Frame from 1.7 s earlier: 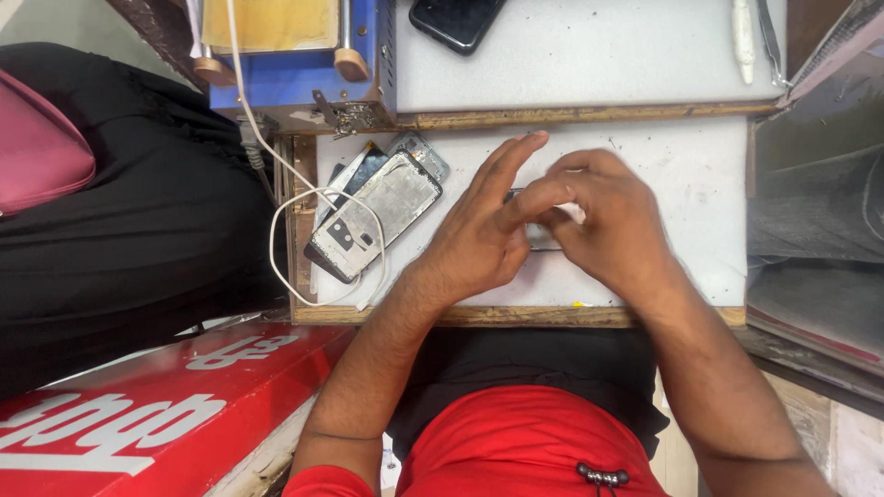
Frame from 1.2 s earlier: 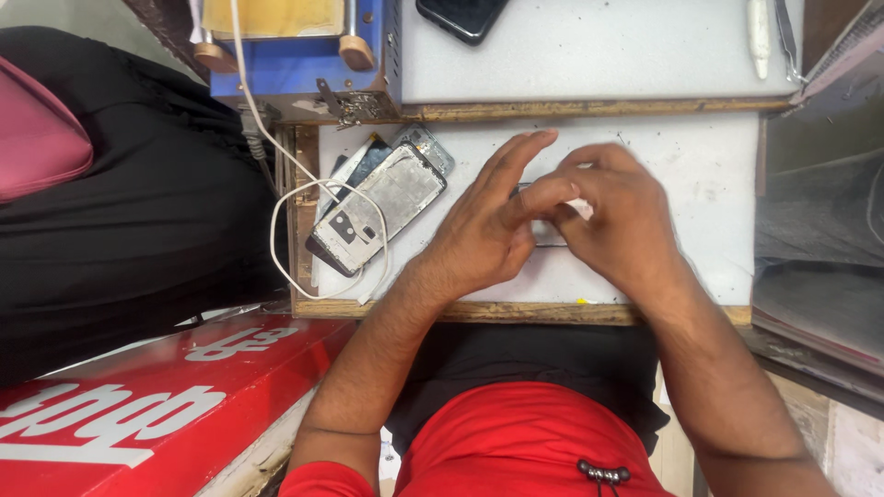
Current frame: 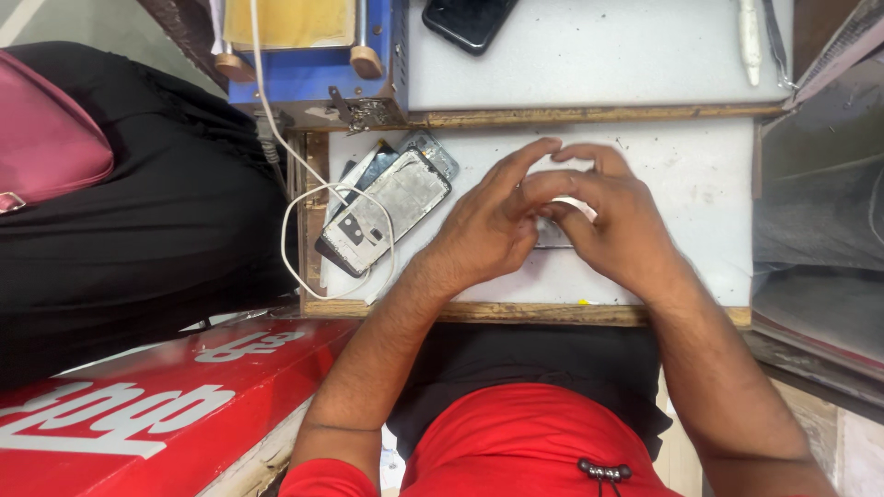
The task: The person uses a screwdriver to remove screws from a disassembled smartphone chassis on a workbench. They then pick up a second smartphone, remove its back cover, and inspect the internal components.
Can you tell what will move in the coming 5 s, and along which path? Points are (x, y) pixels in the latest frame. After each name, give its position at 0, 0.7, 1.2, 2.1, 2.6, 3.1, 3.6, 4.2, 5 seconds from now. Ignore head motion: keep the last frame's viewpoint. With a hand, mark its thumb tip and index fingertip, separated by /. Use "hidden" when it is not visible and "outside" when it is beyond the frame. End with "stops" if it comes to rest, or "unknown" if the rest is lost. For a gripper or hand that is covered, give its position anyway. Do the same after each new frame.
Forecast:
gold precision screwdriver: hidden (461, 182) (420, 194) (486, 246) (492, 253) (493, 258) (517, 266) (545, 242) (584, 240)
left hand: (530, 216)/(567, 169) (478, 191)/(436, 152) (440, 200)/(392, 163) (505, 259)/(435, 208) (508, 265)/(448, 223) (511, 270)/(454, 232) (540, 271)/(499, 251) (559, 248)/(539, 221) (604, 265)/(632, 247)
right hand: (555, 207)/(534, 189) (608, 199)/(602, 187) (622, 216)/(615, 209) (553, 276)/(553, 266) (552, 273)/(554, 262) (554, 271)/(555, 262) (553, 265)/(557, 258) (613, 245)/(616, 243) (610, 246)/(608, 234)

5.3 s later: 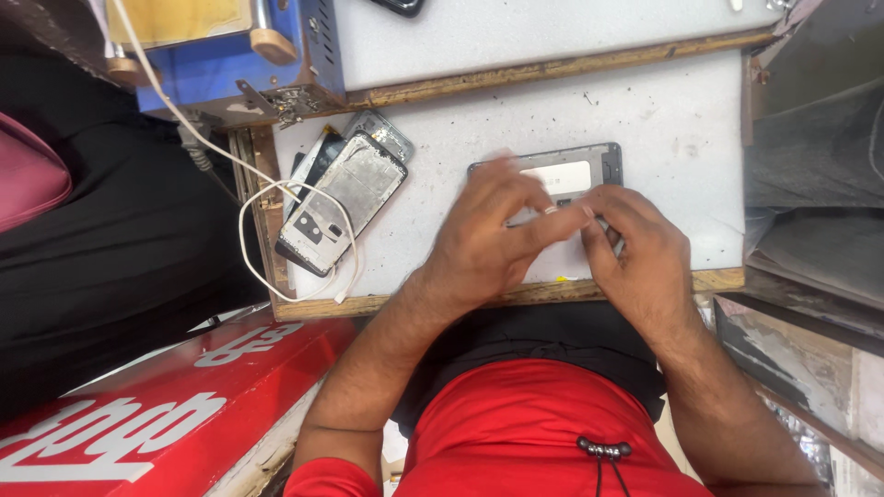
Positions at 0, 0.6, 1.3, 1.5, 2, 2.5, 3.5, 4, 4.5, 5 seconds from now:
gold precision screwdriver: hidden hidden hidden hidden hidden hidden hidden (422, 169) (417, 195) (417, 195)
grey phone chassis with white sticker: (552, 182) (543, 173) (546, 178) (543, 180) (538, 181) (519, 190) (525, 190) (541, 181) (561, 228) (556, 235)
left hand: (565, 224)/(590, 211) (550, 236)/(617, 222) (564, 234)/(615, 231) (567, 247)/(612, 238) (568, 238)/(613, 230) (578, 249)/(606, 236) (532, 225)/(546, 202) (425, 203)/(425, 173) (498, 208)/(491, 172) (493, 212)/(490, 174)
right hand: (589, 223)/(587, 198) (585, 238)/(572, 200) (581, 238)/(559, 217) (575, 246)/(558, 220) (574, 245)/(561, 223) (579, 240)/(558, 241) (593, 225)/(609, 188) (598, 220)/(614, 143) (640, 220)/(649, 172) (628, 224)/(628, 194)

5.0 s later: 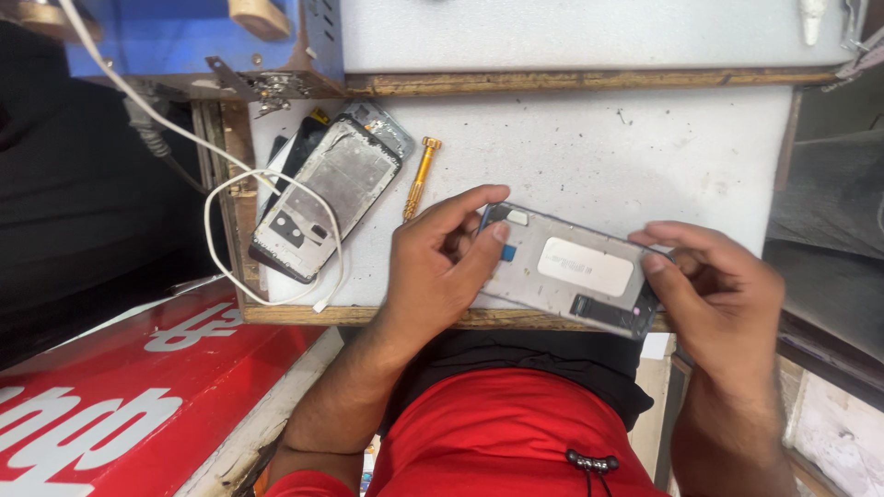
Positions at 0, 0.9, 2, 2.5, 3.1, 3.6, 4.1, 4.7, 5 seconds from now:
grey phone chassis with white sticker: (570, 271) (527, 243) (538, 238) (541, 245) stops
small thin razor blade: hidden hidden hidden (469, 234) (493, 214) (514, 197) (518, 199) (525, 206) hidden
left hand: (501, 233)/(502, 191) (192, 77)/(182, 81) (225, 93)/(213, 100) (462, 235)/(462, 211) (478, 204)/(474, 192) (507, 204)/(502, 199) (509, 206)/(505, 198) (520, 215)/(514, 210) (512, 202)/(506, 203)
right hand: (643, 258)/(648, 228) (566, 206)/(577, 215) (622, 234)/(631, 210) (563, 310)/(594, 244) (546, 324)/(581, 275) stops

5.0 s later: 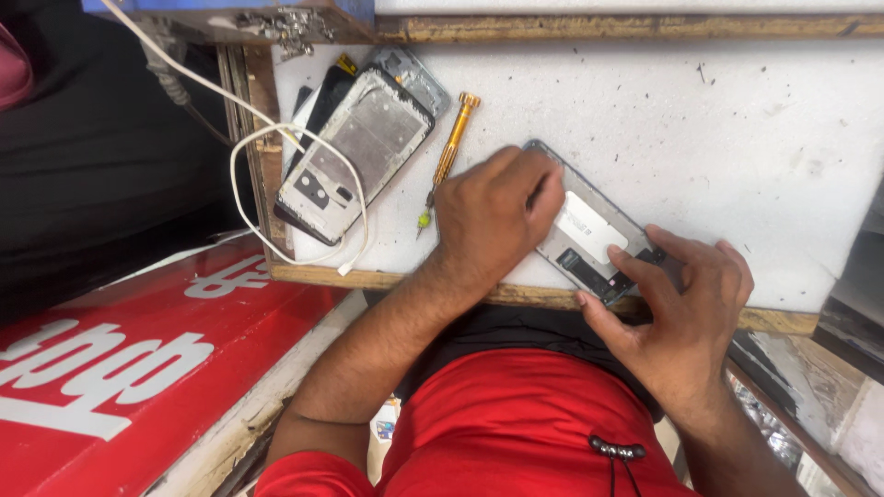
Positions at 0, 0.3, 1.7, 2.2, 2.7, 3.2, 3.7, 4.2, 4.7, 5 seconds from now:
left hand: (553, 171)/(546, 172) (561, 182)/(553, 180) (565, 186)/(553, 188) (566, 191)/(554, 191) (565, 190)/(556, 190) (562, 186)/(552, 188) (557, 182)/(550, 183) (542, 169)/(541, 172) (553, 169)/(544, 174) (562, 188)/(552, 188)

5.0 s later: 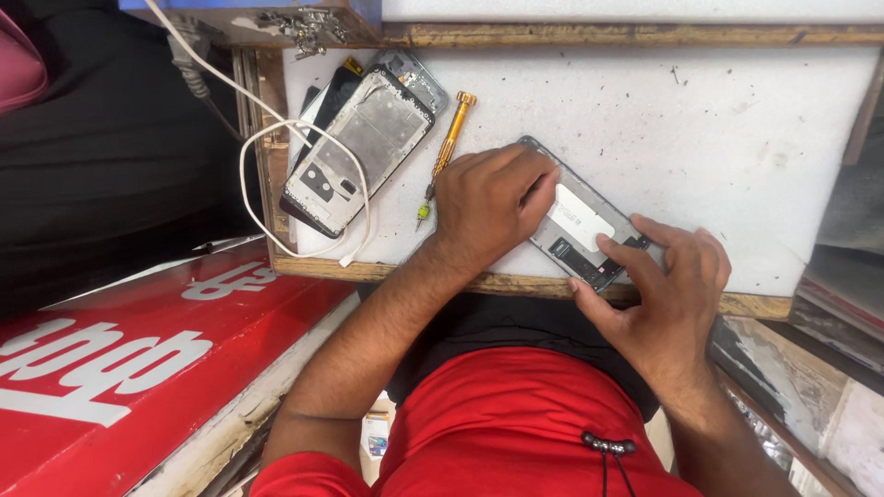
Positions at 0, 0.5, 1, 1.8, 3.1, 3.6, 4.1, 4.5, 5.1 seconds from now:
silver phone frame with black rim: (359, 149) (359, 149) (359, 149) (359, 149) (359, 149) (360, 145) (561, 203) (575, 207) (550, 195)
white charging cable: (287, 121) (287, 121) (287, 121) (287, 121) hidden (242, 167) stops
small thin razor blade: hidden hidden hidden hidden (467, 167) (467, 167) (479, 154) (487, 144) (610, 145)
left hand: (550, 172)/(542, 172) (536, 164)/(530, 164) (531, 152)/(526, 153) (498, 154)/(494, 126) unknown
right hand: (574, 289)/(608, 249) (570, 290)/(603, 250) (570, 287)/(602, 246) (579, 282)/(619, 247) outside (494, 387)/(483, 412) (626, 205)/(621, 157) (634, 203)/(629, 159) (596, 190)/(600, 146)

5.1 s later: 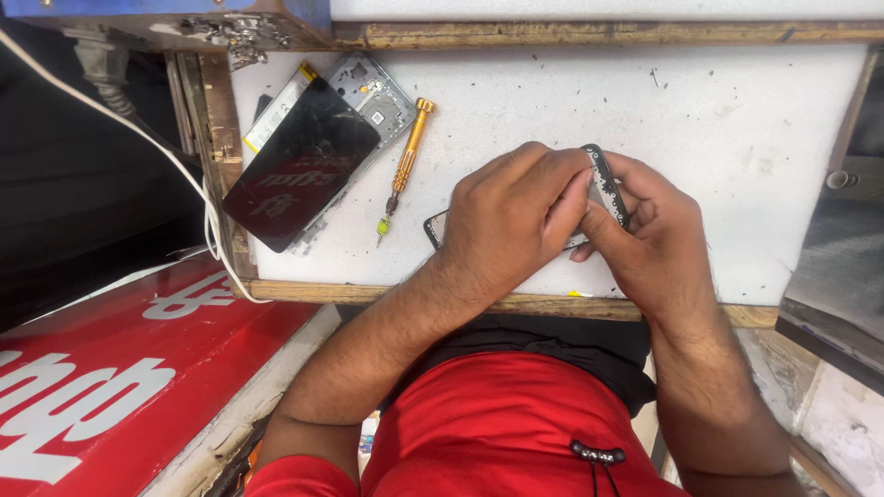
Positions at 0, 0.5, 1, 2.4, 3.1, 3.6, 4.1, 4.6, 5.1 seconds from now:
silver phone frame with black rim: (532, 210) (529, 209) (528, 212) (528, 212) (526, 213) (537, 219) (532, 230) (531, 228) (553, 242)
small thin razor blade: (593, 166) (590, 162) (594, 169) (598, 179) (595, 168) (540, 180) hidden hidden hidden
left hand: (584, 179)/(579, 163) (586, 171)/(576, 161) (586, 174)/(579, 161) (590, 184)/(581, 178) (588, 175)/(576, 168) (539, 190)/(528, 179) (552, 206)/(561, 184) (559, 193)/(566, 171) (579, 212)/(577, 195)
right hand: (580, 204)/(582, 158) (578, 207)/(582, 159) (576, 207)/(583, 158) (578, 211)/(585, 163) (578, 214)/(586, 162) (584, 217)/(590, 173) (606, 201)/(627, 199) (606, 214)/(636, 209) (630, 249)/(639, 189)

